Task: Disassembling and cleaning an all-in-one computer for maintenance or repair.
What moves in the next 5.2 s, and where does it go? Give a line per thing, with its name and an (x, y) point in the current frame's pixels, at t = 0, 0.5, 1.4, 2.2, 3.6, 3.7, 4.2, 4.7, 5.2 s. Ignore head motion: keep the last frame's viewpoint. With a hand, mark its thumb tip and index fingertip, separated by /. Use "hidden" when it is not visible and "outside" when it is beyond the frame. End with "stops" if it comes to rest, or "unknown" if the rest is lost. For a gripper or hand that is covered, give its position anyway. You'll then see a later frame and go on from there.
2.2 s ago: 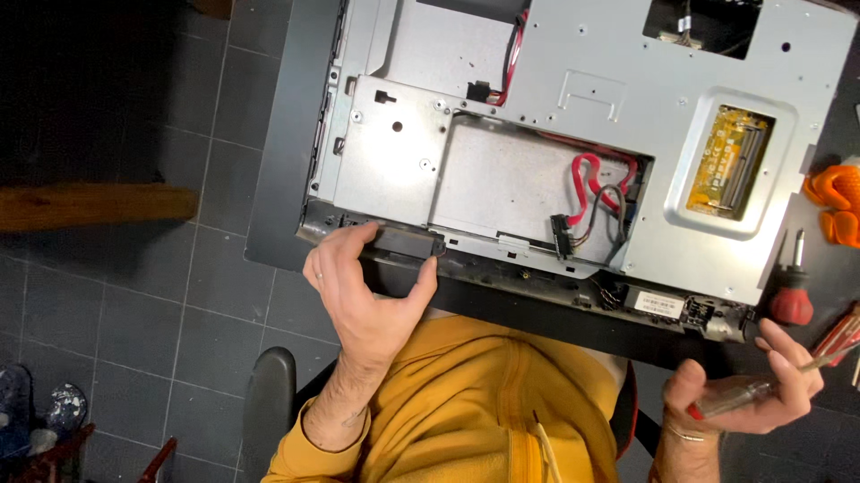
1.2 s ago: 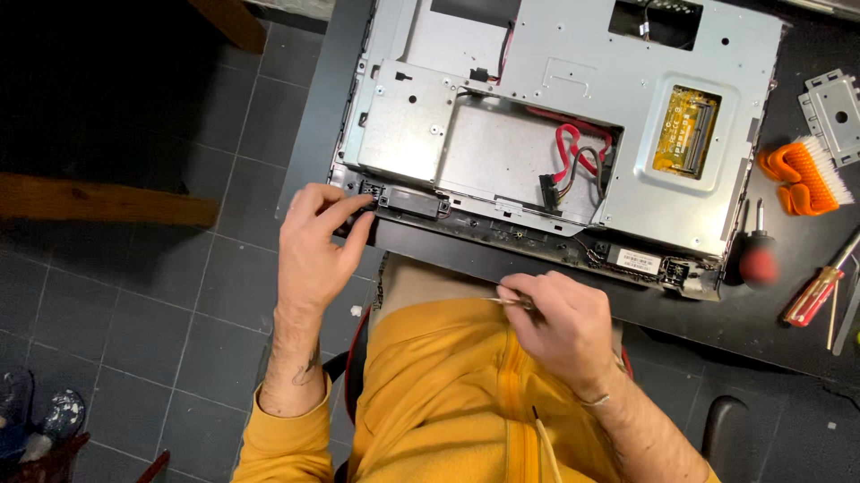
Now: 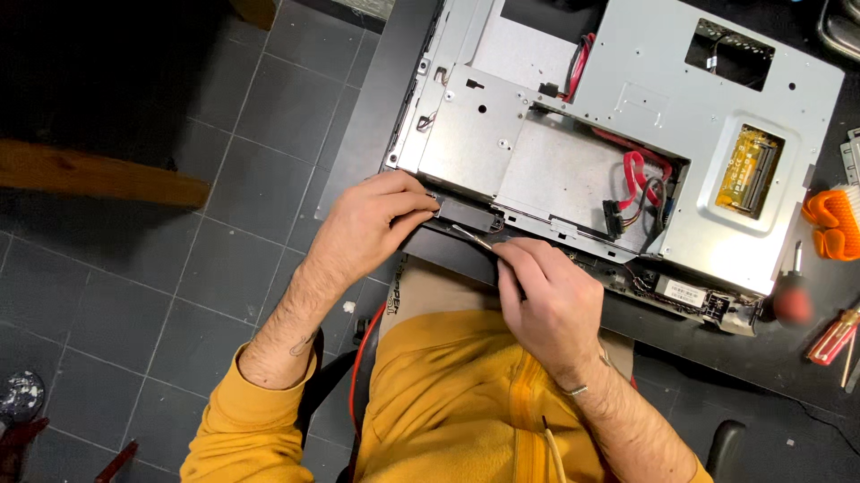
thin screwdriver with clear handle and red cap: (492, 251) (489, 252) (834, 369) outside (499, 237) (499, 238) (496, 240) (483, 254) (516, 294)
left hand: (432, 210)/(436, 210) (434, 211)/(438, 214) (419, 214)/(427, 205) (384, 206)/(391, 199) (439, 211)/(438, 203) (437, 211)/(436, 205) (436, 212)/(437, 204) (436, 210)/(436, 208) (430, 206)/(436, 203)
right hand: (505, 256)/(493, 247) (502, 256)/(490, 252) (822, 359)/(852, 360) outside (497, 235)/(500, 233) (495, 237)/(498, 235) (492, 240)/(497, 235) (481, 259)/(491, 250) (509, 296)/(523, 293)

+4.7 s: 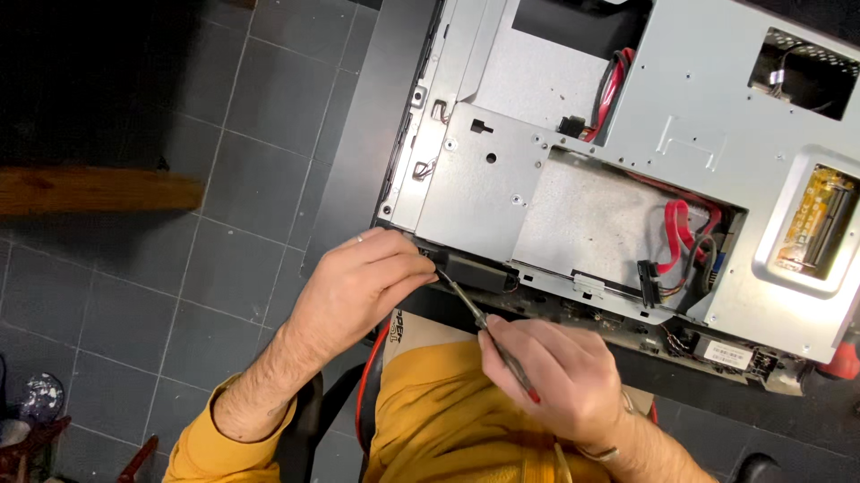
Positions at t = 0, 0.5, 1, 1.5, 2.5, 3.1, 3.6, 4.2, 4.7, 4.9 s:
thin screwdriver with clear handle and red cap: (488, 331) (526, 373) (529, 371) (527, 368) (525, 366) (524, 366) (526, 367) (529, 369) (530, 367) (522, 357)
left hand: (432, 275)/(432, 272) (424, 272)/(432, 267) (421, 273)/(430, 265) (425, 272)/(432, 265) (421, 271)/(431, 265) (433, 273)/(439, 258) (437, 271)/(437, 265) (400, 280)/(422, 283) (405, 272)/(424, 279) (416, 274)/(425, 270)
right hand: (485, 335)/(496, 329) (518, 376)/(534, 372) (520, 374)/(536, 368) (519, 372)/(535, 366) (518, 367)/(533, 364) (521, 368)/(533, 362) (524, 364)/(532, 363) (524, 367)/(535, 367) (527, 366)/(536, 367) (520, 358)/(525, 358)

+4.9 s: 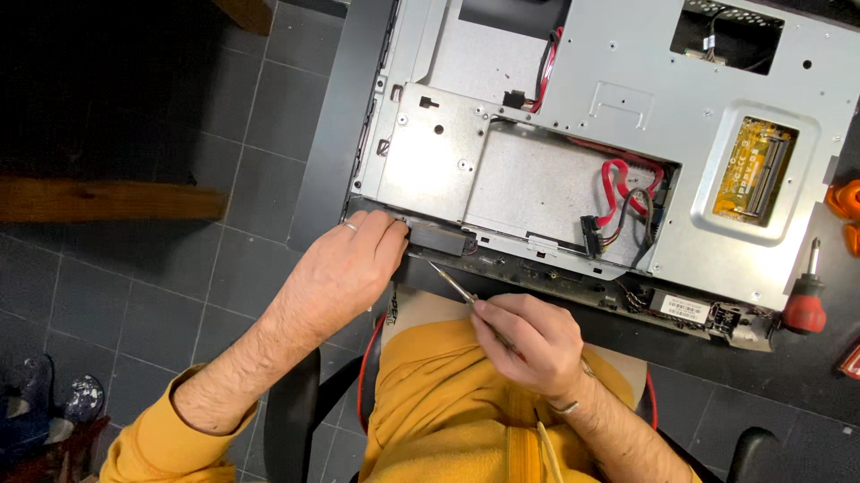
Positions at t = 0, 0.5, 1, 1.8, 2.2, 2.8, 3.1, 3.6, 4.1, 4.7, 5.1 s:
thin screwdriver with clear handle and red cap: (478, 309) (444, 295) (436, 303) (446, 295) (448, 293) (444, 294) (444, 286) (438, 286) (442, 287) (550, 335) (553, 329)
left hand: (386, 241)/(394, 237) (411, 249)/(406, 227) (413, 252)/(404, 231) (412, 246)/(409, 228) (411, 246)/(407, 229) (410, 245)/(408, 229) (410, 244)/(408, 228) (406, 242)/(409, 229) (404, 244)/(408, 228) (426, 260)/(408, 223) (461, 257)/(456, 234)
right hand: (477, 310)/(480, 308) (444, 303)/(444, 298) (435, 308)/(443, 307) (445, 305)/(448, 300) (448, 308)/(456, 299) (444, 305)/(451, 298) (444, 296)/(448, 294) (438, 296)/(441, 290) (446, 304)/(447, 302) (555, 352)/(560, 333) (563, 337)/(564, 322)

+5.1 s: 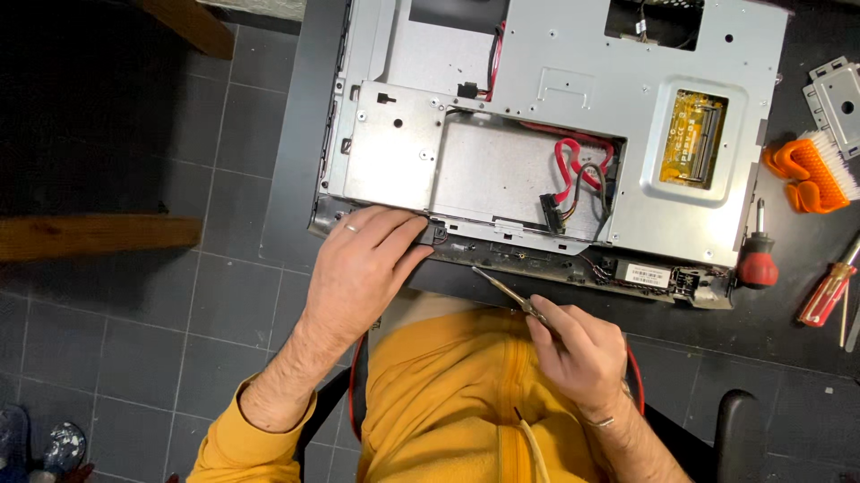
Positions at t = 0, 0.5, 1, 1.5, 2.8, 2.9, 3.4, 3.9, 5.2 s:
thin screwdriver with clear handle and red cap: (527, 307) (492, 273) (494, 274) (496, 274) (486, 277) (484, 277) (486, 278) (483, 278) (456, 265)
left hand: (429, 245)/(422, 222) (424, 241)/(409, 231) (425, 242)/(397, 244) (427, 244)/(397, 250) (436, 242)/(425, 225) stops
right hand: (537, 314)/(536, 299) (507, 282)/(497, 269) (503, 282)/(494, 265) (505, 283)/(497, 264) (499, 289)/(490, 272) (496, 289)/(488, 271) (499, 290)/(491, 272) (496, 291)/(488, 273) (477, 311)/(459, 271)

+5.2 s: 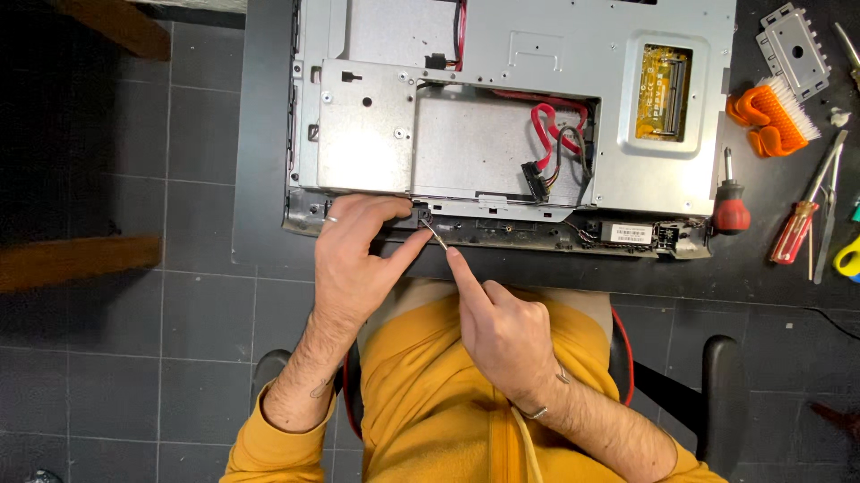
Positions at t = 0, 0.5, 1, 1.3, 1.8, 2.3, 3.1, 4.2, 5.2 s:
thin screwdriver with clear handle and red cap: (446, 248) (447, 248) (445, 245) (446, 244) (501, 260) (478, 245) (479, 241) (803, 239) (478, 230)
left hand: (426, 229)/(410, 213) (432, 229)/(409, 214) (432, 228)/(411, 212) (429, 228)/(411, 213) (424, 224)/(413, 210) (423, 211)/(418, 206) (421, 207)/(423, 204) unknown
right hand: (472, 292)/(450, 254) (471, 297)/(455, 253) (470, 289)/(445, 251) (468, 287)/(447, 249) (508, 272)/(498, 254) (491, 258)/(481, 244) (495, 255)/(482, 245) (800, 240)/(804, 243) (488, 231)/(480, 223)

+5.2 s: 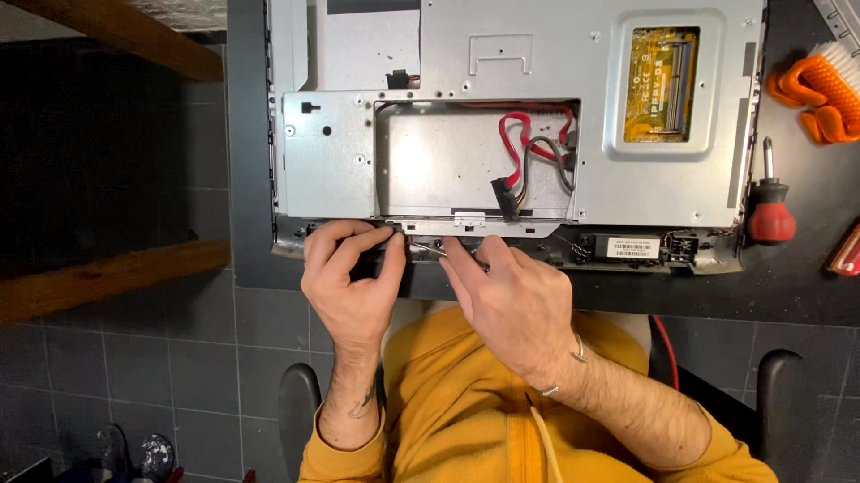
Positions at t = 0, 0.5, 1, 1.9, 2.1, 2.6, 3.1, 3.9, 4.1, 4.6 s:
left hand: (396, 232)/(391, 231) (396, 234)/(393, 236) (397, 236)/(392, 234) (399, 241)/(391, 233) (398, 241)/(391, 231) (397, 240)/(390, 230) (402, 241)/(389, 230) (400, 243)/(386, 230) (397, 250)/(381, 229) (382, 251)/(380, 230)

